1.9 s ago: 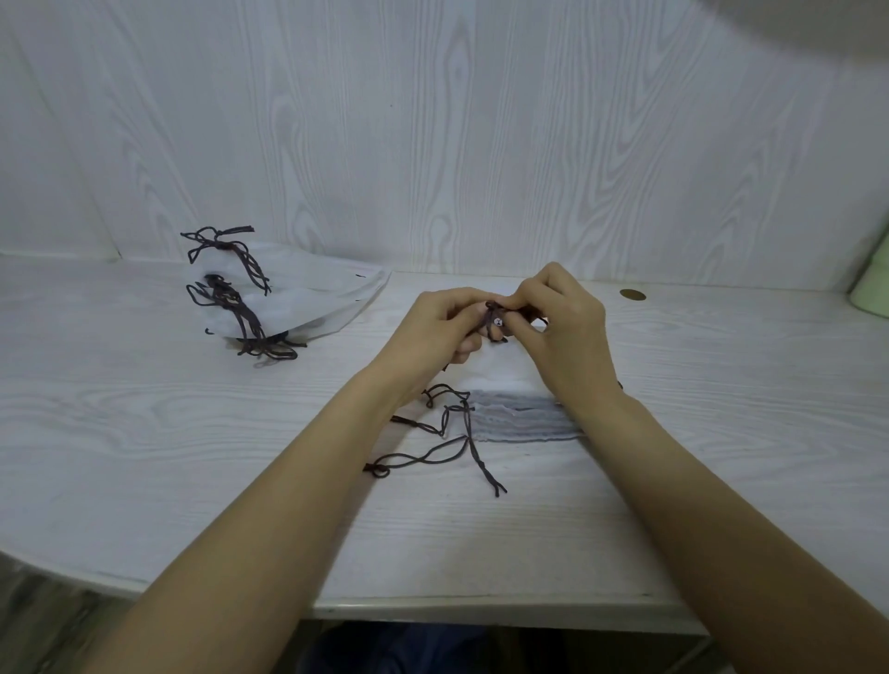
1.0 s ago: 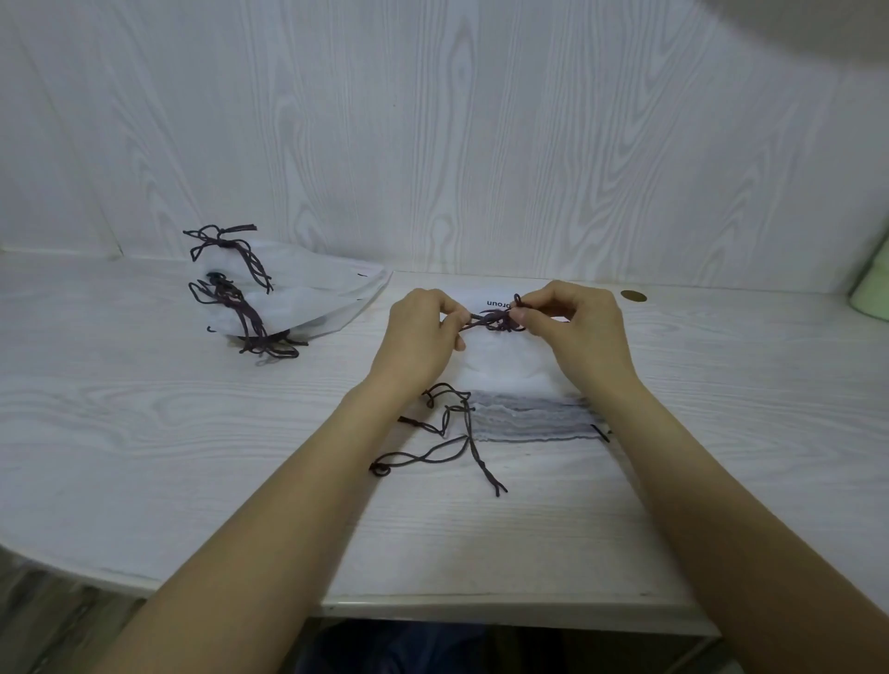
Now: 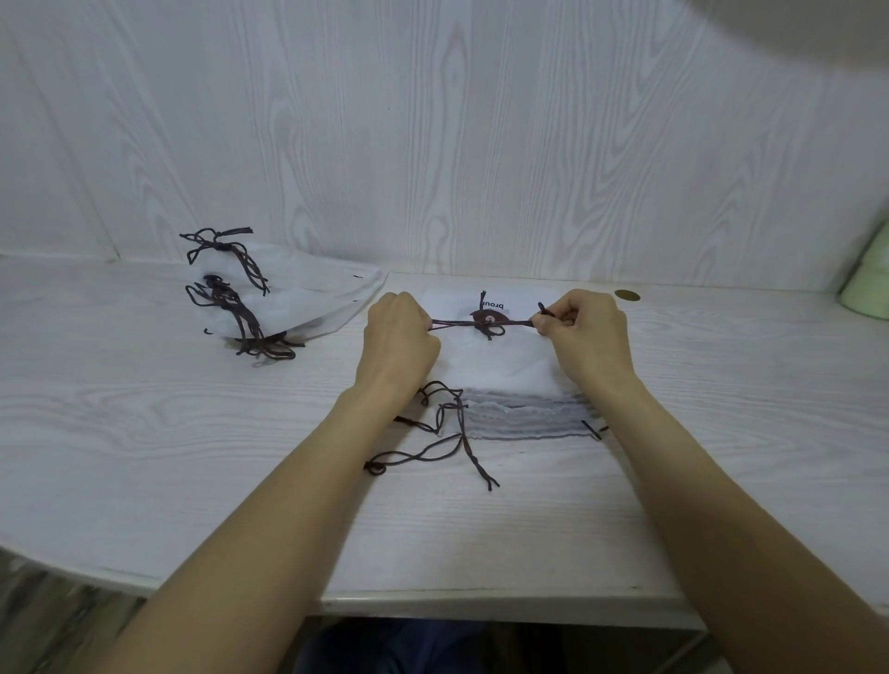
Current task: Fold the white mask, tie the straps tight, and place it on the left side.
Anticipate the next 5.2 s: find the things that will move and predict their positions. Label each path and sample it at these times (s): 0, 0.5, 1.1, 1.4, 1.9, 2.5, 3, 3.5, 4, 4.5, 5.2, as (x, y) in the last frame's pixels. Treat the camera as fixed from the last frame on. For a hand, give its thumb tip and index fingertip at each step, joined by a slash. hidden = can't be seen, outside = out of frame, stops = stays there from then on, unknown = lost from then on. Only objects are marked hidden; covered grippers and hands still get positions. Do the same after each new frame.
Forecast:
white drawstring pouch with bear print: (489, 335) (486, 327) (466, 264) (441, 234) (290, 220) (274, 281) (285, 256) stops
white drawstring pouch with bear print: hidden hidden (482, 338) (482, 338) (482, 338) (482, 338) (482, 338) (503, 353) (492, 339) (486, 348) (477, 341)
left hand: (405, 330)/(423, 327) (437, 303)/(436, 313) (439, 264)/(439, 254) (386, 258)/(400, 233) (238, 220)/(224, 171) (233, 303)/(261, 314) (361, 273)/(371, 260) (492, 377)/(458, 391) (445, 296)/(448, 319) (444, 321)/(431, 327) (416, 290)/(418, 329)
right hand: (538, 311)/(539, 318) (526, 304)/(531, 314) (491, 250)/(503, 259) (456, 251)/(500, 250) (300, 221)/(339, 194) (284, 295)/(321, 279) (417, 275)/(400, 263) (521, 371)/(511, 362) (512, 316)/(520, 323) (513, 315)/(546, 322) (513, 322)/(566, 352)

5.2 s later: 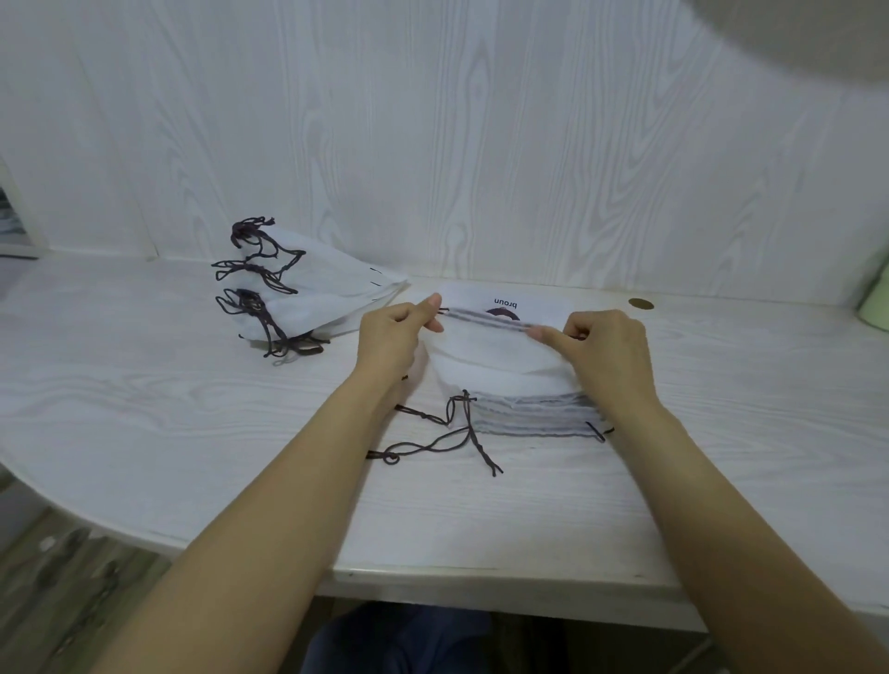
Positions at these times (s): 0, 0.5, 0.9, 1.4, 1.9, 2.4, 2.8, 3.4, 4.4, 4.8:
white drawstring pouch with bear print: (493, 342) (481, 338) (499, 345) (498, 350) (496, 322) (498, 318) (495, 333) (496, 346) (493, 345) (490, 353)
left hand: (437, 293)/(437, 329) (406, 280)/(411, 298) (447, 304)/(425, 325) (462, 324)/(435, 328) (446, 318)/(422, 322) (424, 309)/(404, 320) (439, 330)/(431, 336) (482, 312)/(490, 322) (471, 306)/(490, 302) (479, 309)/(489, 303)
right hand: (528, 325)/(578, 355) (532, 318)/(567, 352) (572, 320)/(579, 349) (526, 334)/(562, 303) (531, 334)/(567, 352) (549, 325)/(578, 354) (531, 329)/(543, 362) (520, 310)/(502, 334) (513, 320)/(506, 344) (502, 332)/(493, 357)

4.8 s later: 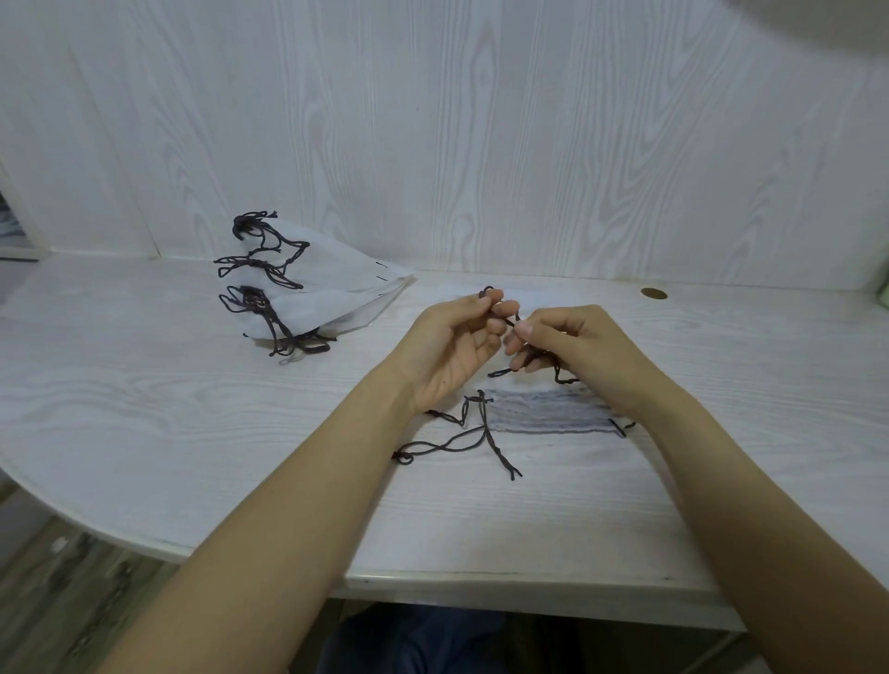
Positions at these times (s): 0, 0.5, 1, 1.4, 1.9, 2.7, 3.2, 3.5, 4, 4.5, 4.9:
left hand: (490, 302)/(501, 296) (491, 310)/(518, 297) (516, 314)/(519, 338) (509, 316)/(515, 333) (476, 300)/(475, 306) (490, 316)/(503, 317) (468, 314)/(464, 322) (466, 318)/(461, 322) (492, 299)/(502, 327) (458, 283)/(467, 281) (470, 301)/(486, 296)
right hand: (515, 325)/(506, 352) (523, 330)/(526, 346) (514, 339)/(515, 356) (504, 353)/(512, 369) (522, 335)/(522, 353) (531, 324)/(528, 349) (540, 322)/(537, 337) (545, 317)/(541, 332) (538, 326)/(545, 345) (538, 324)/(532, 346) (556, 289)/(549, 296)

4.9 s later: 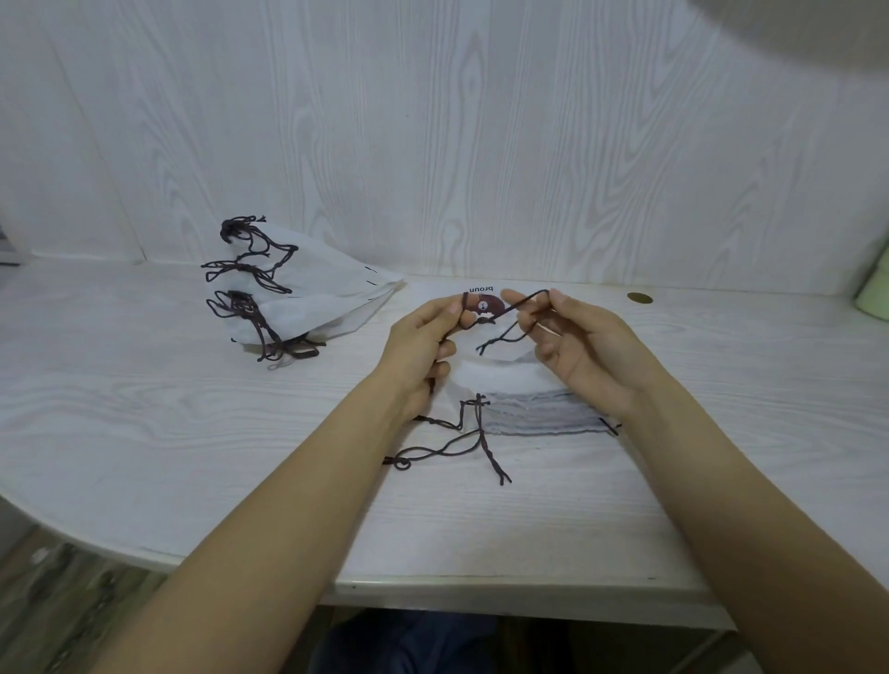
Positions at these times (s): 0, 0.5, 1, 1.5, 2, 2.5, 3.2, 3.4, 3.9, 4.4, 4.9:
white drawstring pouch with bear print: (497, 336) (498, 339) (510, 346) (511, 352) (503, 347) (505, 352) (508, 353) (509, 353) (503, 349) (497, 351) (497, 353)
left hand: (459, 306)/(474, 301) (474, 303)/(493, 280) (490, 334)/(519, 293) (506, 338)/(531, 299) (493, 324)/(485, 308) (501, 326)/(514, 301) (499, 321)/(507, 315) (502, 332)/(501, 326) (496, 320)/(497, 314) (494, 311)/(497, 308) (489, 318)/(499, 322)
right hand: (543, 295)/(536, 302) (526, 311)/(511, 304) (528, 315)/(522, 297) (503, 325)/(498, 330) (527, 304)/(512, 312) (524, 307)/(508, 322) (518, 311)/(506, 327) (525, 305)/(509, 318) (520, 313)/(505, 324) (508, 330)/(499, 317) (508, 323)/(495, 317)

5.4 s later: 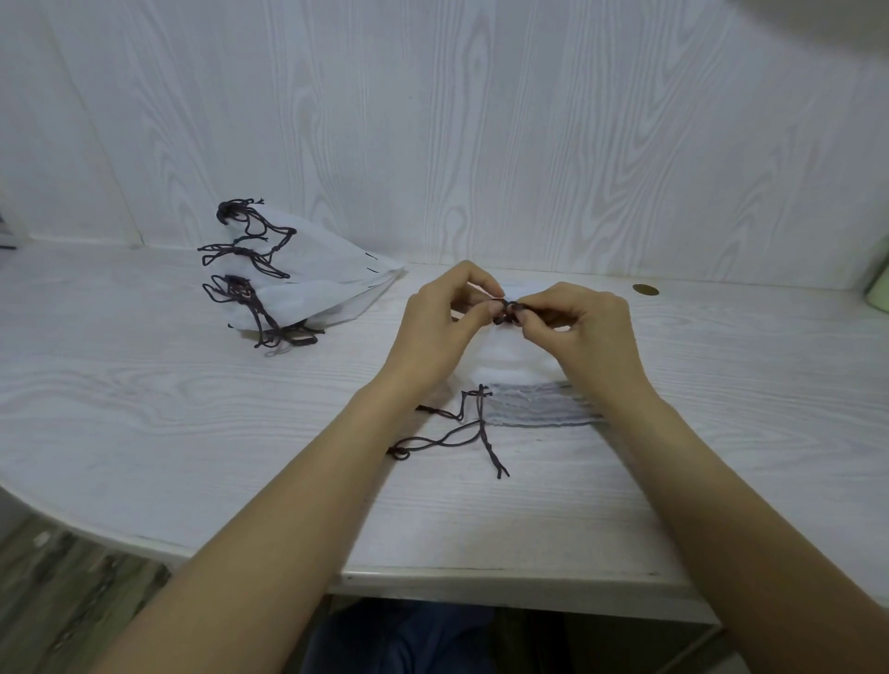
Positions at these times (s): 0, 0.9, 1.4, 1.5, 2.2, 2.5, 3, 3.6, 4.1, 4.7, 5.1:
left hand: (496, 302)/(501, 297) (504, 313)/(501, 321) (495, 310)/(497, 319) (498, 314)/(497, 319) (488, 309)/(506, 311) (488, 309)/(504, 297) (497, 304)/(500, 312) (496, 294)/(516, 301) (497, 305)/(508, 316) (462, 306)/(466, 315) (463, 310)/(465, 320)
right hand: (521, 314)/(506, 304) (522, 309)/(506, 305) (533, 296)/(513, 300) (530, 298)/(512, 302) (518, 321)/(518, 313) (523, 320)/(520, 314) (520, 325)/(514, 318) (526, 307)/(531, 311) (516, 306)/(522, 312) (532, 300)/(528, 306) (526, 307)/(531, 310)

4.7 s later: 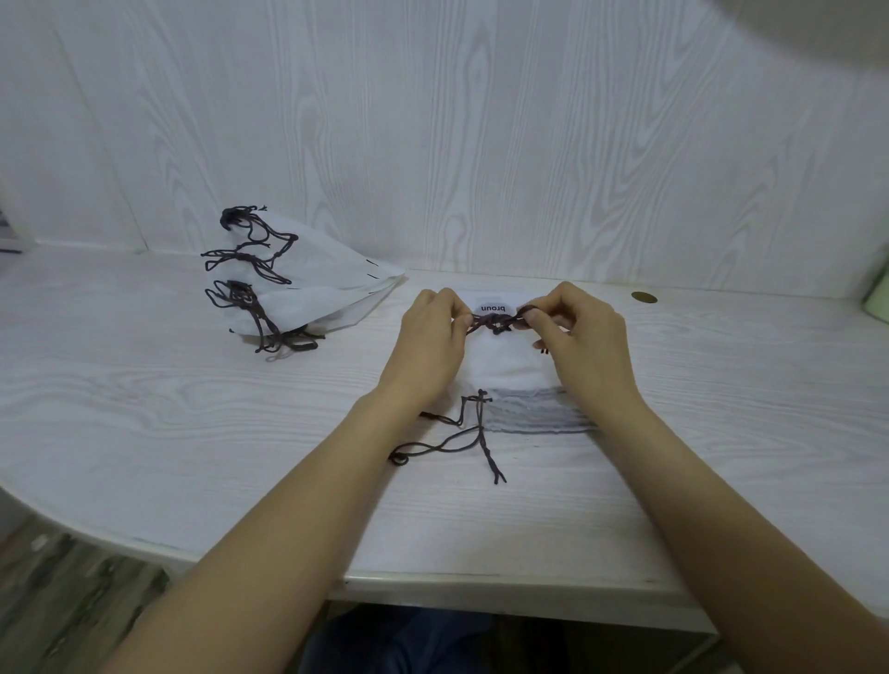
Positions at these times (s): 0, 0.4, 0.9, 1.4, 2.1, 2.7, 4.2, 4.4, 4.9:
white drawstring pouch with bear print: (499, 343) (502, 343) (493, 336) (493, 334) (487, 323) (473, 273) (346, 256) (315, 255) (315, 255)
left hand: (462, 312)/(465, 322) (462, 317)/(464, 326) (414, 327)/(430, 322) (400, 327)/(421, 317) (421, 281)/(426, 294) (430, 260)/(429, 220) (316, 260)/(333, 230) (390, 277)/(411, 273) (480, 377)/(483, 366)
right hand: (530, 307)/(527, 314) (524, 314)/(529, 318) (549, 321)/(549, 329) (561, 329)/(558, 336) (541, 308)/(529, 316) (512, 256)/(529, 265) (386, 240)/(390, 247) (447, 279)/(441, 279) (523, 387)/(511, 357)

